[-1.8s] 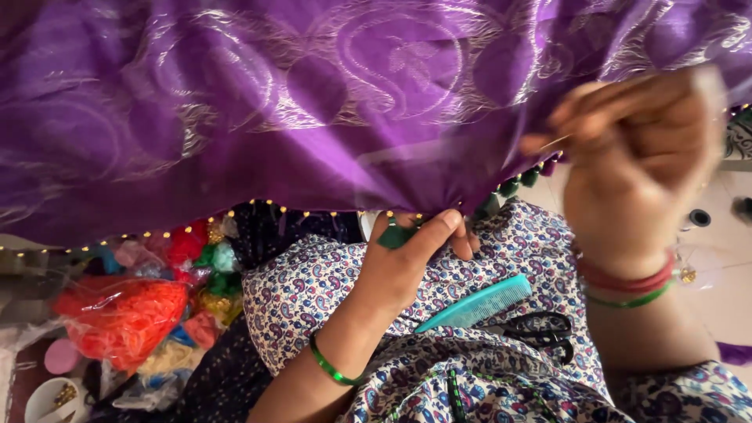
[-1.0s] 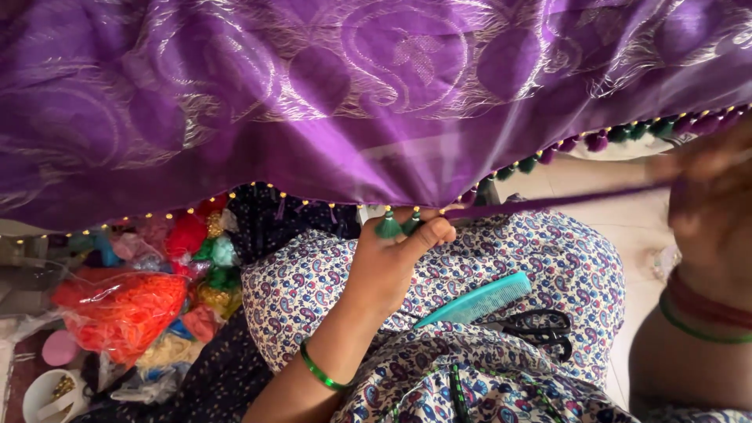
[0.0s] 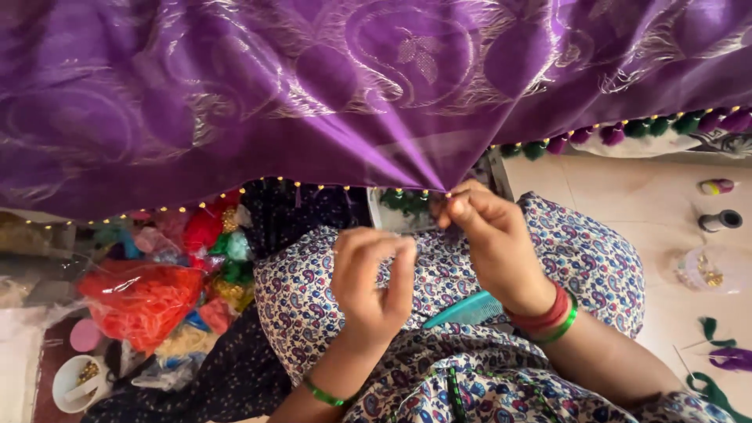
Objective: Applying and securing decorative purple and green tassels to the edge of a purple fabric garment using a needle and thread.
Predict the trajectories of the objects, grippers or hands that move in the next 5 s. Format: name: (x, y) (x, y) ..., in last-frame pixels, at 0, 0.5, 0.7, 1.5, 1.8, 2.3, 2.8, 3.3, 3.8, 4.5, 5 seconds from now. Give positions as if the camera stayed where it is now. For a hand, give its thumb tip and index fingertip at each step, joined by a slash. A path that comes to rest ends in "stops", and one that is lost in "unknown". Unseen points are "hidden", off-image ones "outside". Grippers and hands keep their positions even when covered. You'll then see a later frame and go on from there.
purple embroidered fabric: (376, 94) (373, 88) (376, 91) (362, 84) (364, 75) (365, 131) (356, 120) (341, 98) (326, 100) (348, 78) (361, 63)
purple tassel thread bundle: (451, 226) (454, 244) (464, 233) (425, 214) (431, 220) (427, 224) (404, 185) (403, 185) (404, 197) (422, 222) (418, 202)
turquoise comb: (470, 309) (470, 309) (470, 309) (470, 309) (470, 309) (470, 309) (475, 292) (510, 178) (518, 194) (447, 302) (447, 302)
left hand: (411, 243)/(404, 238) (431, 196)/(440, 192) (431, 212)/(438, 192) (423, 207)/(439, 209) (401, 218)/(398, 210) (417, 180)/(427, 172) (410, 158)/(426, 166) (402, 157)/(414, 165) (402, 159)/(413, 168) (429, 211)/(423, 205) (400, 175)/(418, 172)
right hand: (452, 200)/(443, 221) (472, 220)/(444, 241) (467, 196)/(446, 232) (442, 217)/(453, 188) (433, 190)/(424, 200) (449, 212)/(439, 202) (481, 296)/(465, 288) (491, 189)/(466, 182) (479, 207)/(464, 209) (420, 151)/(425, 171) (422, 189)/(414, 204)

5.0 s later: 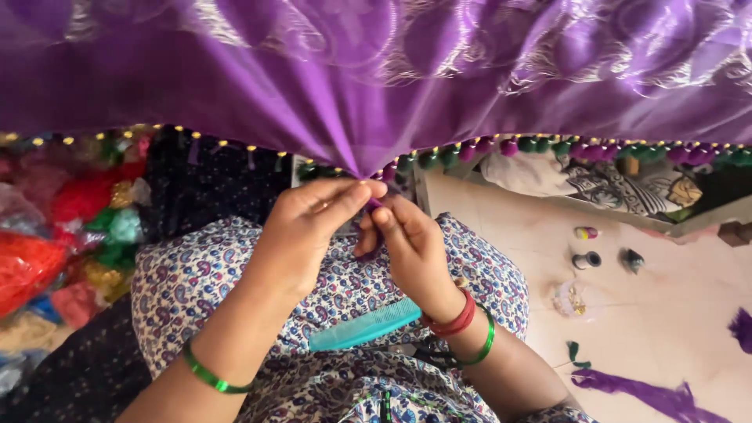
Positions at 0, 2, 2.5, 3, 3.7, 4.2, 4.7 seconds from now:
purple embroidered fabric: (353, 73) (232, 44) (235, 39) (226, 35) (230, 57) (217, 67) (210, 70)
purple tassel thread bundle: (372, 223) (352, 207) (356, 203) (345, 202) (316, 193) (317, 200) (312, 202)
thin silver thread: hidden hidden hidden hidden (393, 231) (334, 224) (277, 216)
left hand: (362, 193)/(380, 195) (350, 191)/(362, 188) (356, 186)/(366, 183) (345, 185)/(355, 182) (296, 167)/(312, 168) (301, 176)/(321, 183) (309, 191)/(332, 199)

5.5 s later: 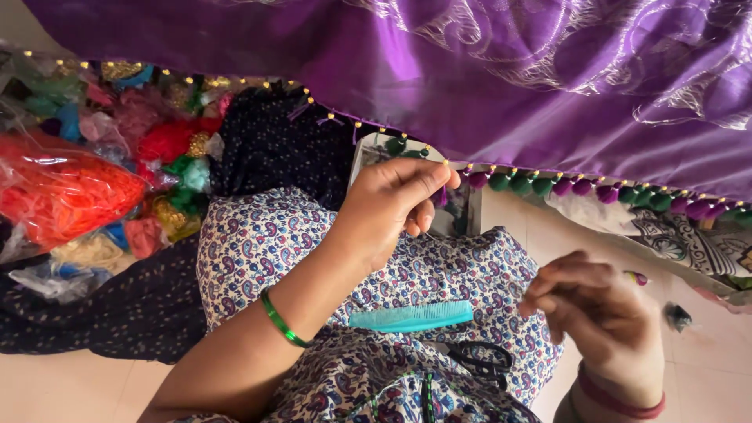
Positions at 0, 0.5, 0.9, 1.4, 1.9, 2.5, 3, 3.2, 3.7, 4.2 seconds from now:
purple embroidered fabric: (388, 68) (394, 64) (394, 47) (394, 45) (409, 46) (410, 50) (409, 49) (419, 45) (412, 33) (420, 39)
purple tassel thread bundle: (443, 195) (427, 219) (428, 205) (430, 186) (439, 193) (428, 190) (451, 189) (422, 189) (456, 184) (457, 187)
thin silver thread: (453, 190) (470, 183) (444, 167) (453, 181) (461, 195) (460, 199) (459, 203) (459, 196) (458, 179) (457, 163)
left hand: (439, 172)/(453, 181) (457, 195)/(461, 193) (444, 183)/(448, 170) (450, 183)/(449, 173) (449, 183)/(448, 173) (451, 186)/(451, 178) (447, 194)/(448, 178) (447, 184)/(440, 179) (448, 180)/(451, 174) (457, 176)/(442, 168)
right hand: (542, 306)/(545, 280) (493, 184)/(497, 174) (452, 158)/(443, 154) (472, 149)/(468, 131) (495, 205)/(476, 197) (471, 158)/(470, 143) (499, 218)/(476, 206) (488, 167)/(459, 158) (477, 165)/(476, 151) (468, 173)/(462, 173)

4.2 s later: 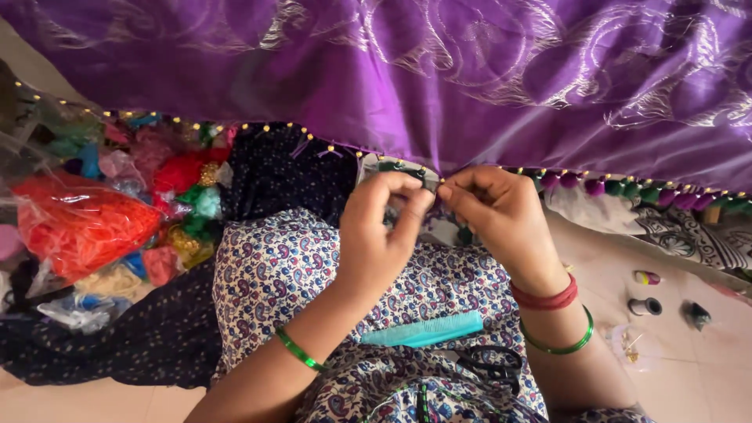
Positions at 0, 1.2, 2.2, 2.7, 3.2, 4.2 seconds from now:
purple tassel thread bundle: (437, 207) (439, 200) (436, 208) (434, 216) (433, 220) (420, 202)
thin silver thread: (432, 184) hidden hidden (446, 211) (445, 199) hidden
left hand: (430, 197)/(417, 190) (440, 217)/(444, 207) (430, 225)/(431, 216) (448, 232)/(447, 210) (432, 196)/(422, 197) (440, 200)/(440, 194)
right hand: (445, 193)/(441, 193) (477, 218)/(460, 207) (464, 201)/(457, 194) (457, 218)/(454, 213) (472, 211)/(458, 200) (474, 195)/(464, 183)

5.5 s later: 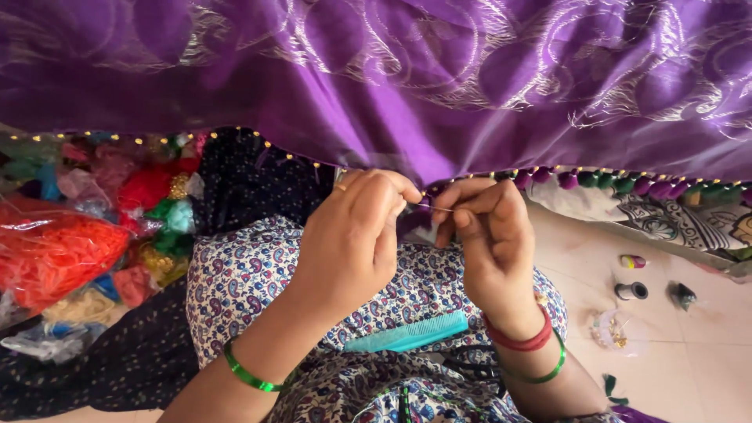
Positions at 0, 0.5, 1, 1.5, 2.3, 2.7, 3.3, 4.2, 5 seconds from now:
purple embroidered fabric: (370, 85) (360, 91) (374, 87) (426, 106) (379, 92) (374, 81) (369, 94) (349, 95) (379, 83)
purple tassel thread bundle: (421, 209) (402, 224) (400, 205) (397, 188) (400, 180) (393, 173) (396, 192) (389, 182) (438, 241)
black-handled scissors: (461, 358) (472, 374) (478, 382) (483, 388) (489, 297) (486, 274) (537, 255) (472, 207) (484, 388)
thin silver thread: (437, 208) (406, 217) (397, 207) (395, 189) (394, 184) (390, 179) hidden hidden hidden
left hand: (396, 203)/(397, 203) (380, 193)/(381, 198) (392, 224)/(392, 220) (386, 205)/(379, 204) (380, 192)/(376, 194) (376, 183)/(374, 186) (405, 168)/(409, 170) (395, 189)/(401, 189) (438, 244)/(448, 246)
right hand: (459, 212)/(464, 213) (432, 213)/(436, 218) (407, 259)/(399, 253) outside/(491, 396) (516, 350)/(508, 344) (498, 329)/(505, 322) (541, 314)/(562, 288) (486, 267)/(528, 243) (454, 316)/(441, 276)

